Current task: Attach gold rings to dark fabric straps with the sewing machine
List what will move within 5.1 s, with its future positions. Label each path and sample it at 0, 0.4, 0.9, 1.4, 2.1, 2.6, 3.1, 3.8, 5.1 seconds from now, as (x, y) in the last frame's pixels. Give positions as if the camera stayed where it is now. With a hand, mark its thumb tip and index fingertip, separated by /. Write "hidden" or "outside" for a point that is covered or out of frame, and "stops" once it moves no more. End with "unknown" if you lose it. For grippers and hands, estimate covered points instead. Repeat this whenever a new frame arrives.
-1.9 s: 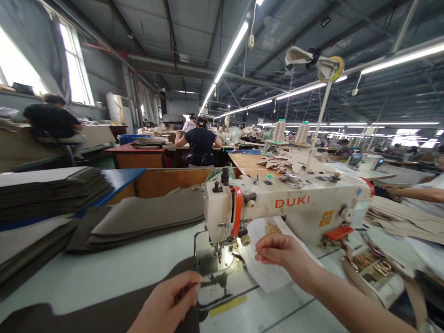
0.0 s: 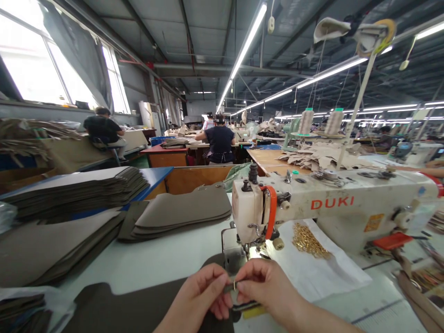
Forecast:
gold ring: (234, 286) (234, 292) (231, 294) (233, 289) (238, 296) (242, 290) hidden hidden hidden
short dark fabric strap: (229, 288) (229, 298) (233, 301) (234, 296) (243, 294) (250, 292) (247, 287) (249, 286) (248, 292)
dark fabric panel: (142, 310) (142, 310) (142, 310) (142, 310) (153, 308) outside outside outside (181, 312)
left hand: (232, 276)/(229, 287) (238, 296)/(229, 291) (224, 305)/(223, 301) (231, 296)/(227, 289) (218, 294)/(223, 278) (230, 312)/(232, 276) (239, 293)/(245, 292) (241, 286)/(247, 298) (241, 285)/(250, 296)
right hand: (232, 289)/(236, 284) (232, 291)/(234, 289) (239, 302)/(237, 305) (239, 295)/(241, 297) (247, 296)/(246, 301) (253, 291)/(253, 294) (248, 285)/(248, 292) (258, 292)/(255, 300) (255, 327)/(255, 329)

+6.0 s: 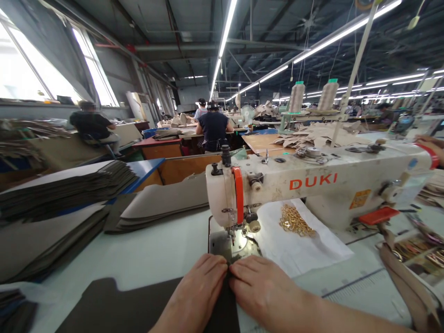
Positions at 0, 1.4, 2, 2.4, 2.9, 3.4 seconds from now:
short dark fabric strap: (228, 270) (233, 241) (233, 240) (233, 242) (232, 248) (231, 246)
dark fabric panel: (153, 306) (175, 268) (177, 258) (172, 272) (168, 280) (173, 263)
left hand: (218, 271)/(232, 274) (229, 243)/(235, 242) (231, 240)/(235, 241) (228, 243)/(236, 242) (227, 257)/(231, 243) (226, 253)/(229, 242)
right hand: (234, 294)/(232, 293) (238, 259)/(238, 259) (235, 261)/(237, 258) (238, 260)/(238, 258) (240, 269)/(241, 267) (238, 264)/(241, 264)

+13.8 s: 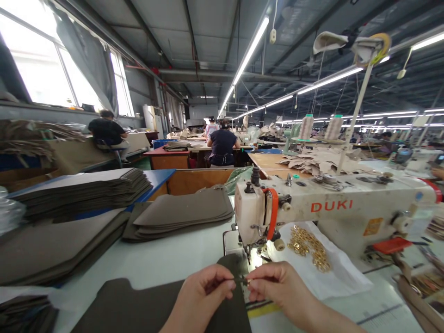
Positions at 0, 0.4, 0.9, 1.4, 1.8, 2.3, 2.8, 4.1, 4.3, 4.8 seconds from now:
gold ring: (245, 280) (243, 285) (242, 289) (238, 288) (238, 291) (239, 289) (240, 287) (236, 288) stops
short dark fabric strap: (236, 282) (239, 290) (239, 292) (231, 292) (231, 295) (235, 293) (239, 290) (242, 289) stops
dark fabric panel: (156, 306) (156, 306) (156, 306) (156, 306) (156, 306) (156, 306) (156, 306) (156, 306) (156, 306) (173, 326)
left hand: (233, 285)/(234, 289) (240, 289)/(232, 292) (243, 290)/(235, 293) (241, 290)/(234, 292) (245, 293)/(239, 291) unknown
right hand: (248, 286)/(243, 285) (249, 290)/(241, 288) (238, 296)/(243, 287) (238, 289)/(239, 288) (239, 293)/(240, 289) unknown

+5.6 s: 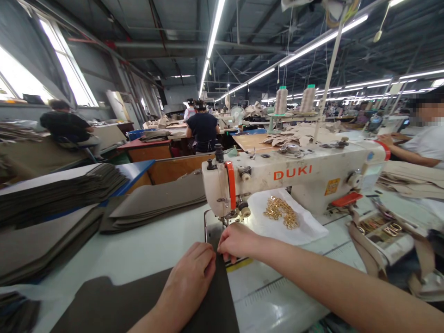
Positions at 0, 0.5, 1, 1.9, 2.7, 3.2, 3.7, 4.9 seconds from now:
short dark fabric strap: (218, 253) (220, 254) (220, 256) (219, 257) (222, 255) (222, 254) (220, 252) (228, 230)
dark fabric panel: (146, 302) (149, 298) (153, 294) (153, 286) (160, 279) (160, 278) (154, 284) (176, 248)
left hand: (212, 255)/(217, 263) (212, 255)/(219, 262) (214, 255)/(221, 262) (214, 253)/(220, 261) (218, 250)/(223, 259) (221, 250)/(223, 256) (214, 251)/(224, 255) (225, 231)/(231, 232)
right hand: (221, 251)/(220, 259) (227, 259)/(229, 265) (226, 261)/(227, 264) (222, 280)/(225, 280) (225, 279)/(227, 281) (224, 280)/(227, 282) (223, 270)/(222, 267) (233, 245)/(232, 245)

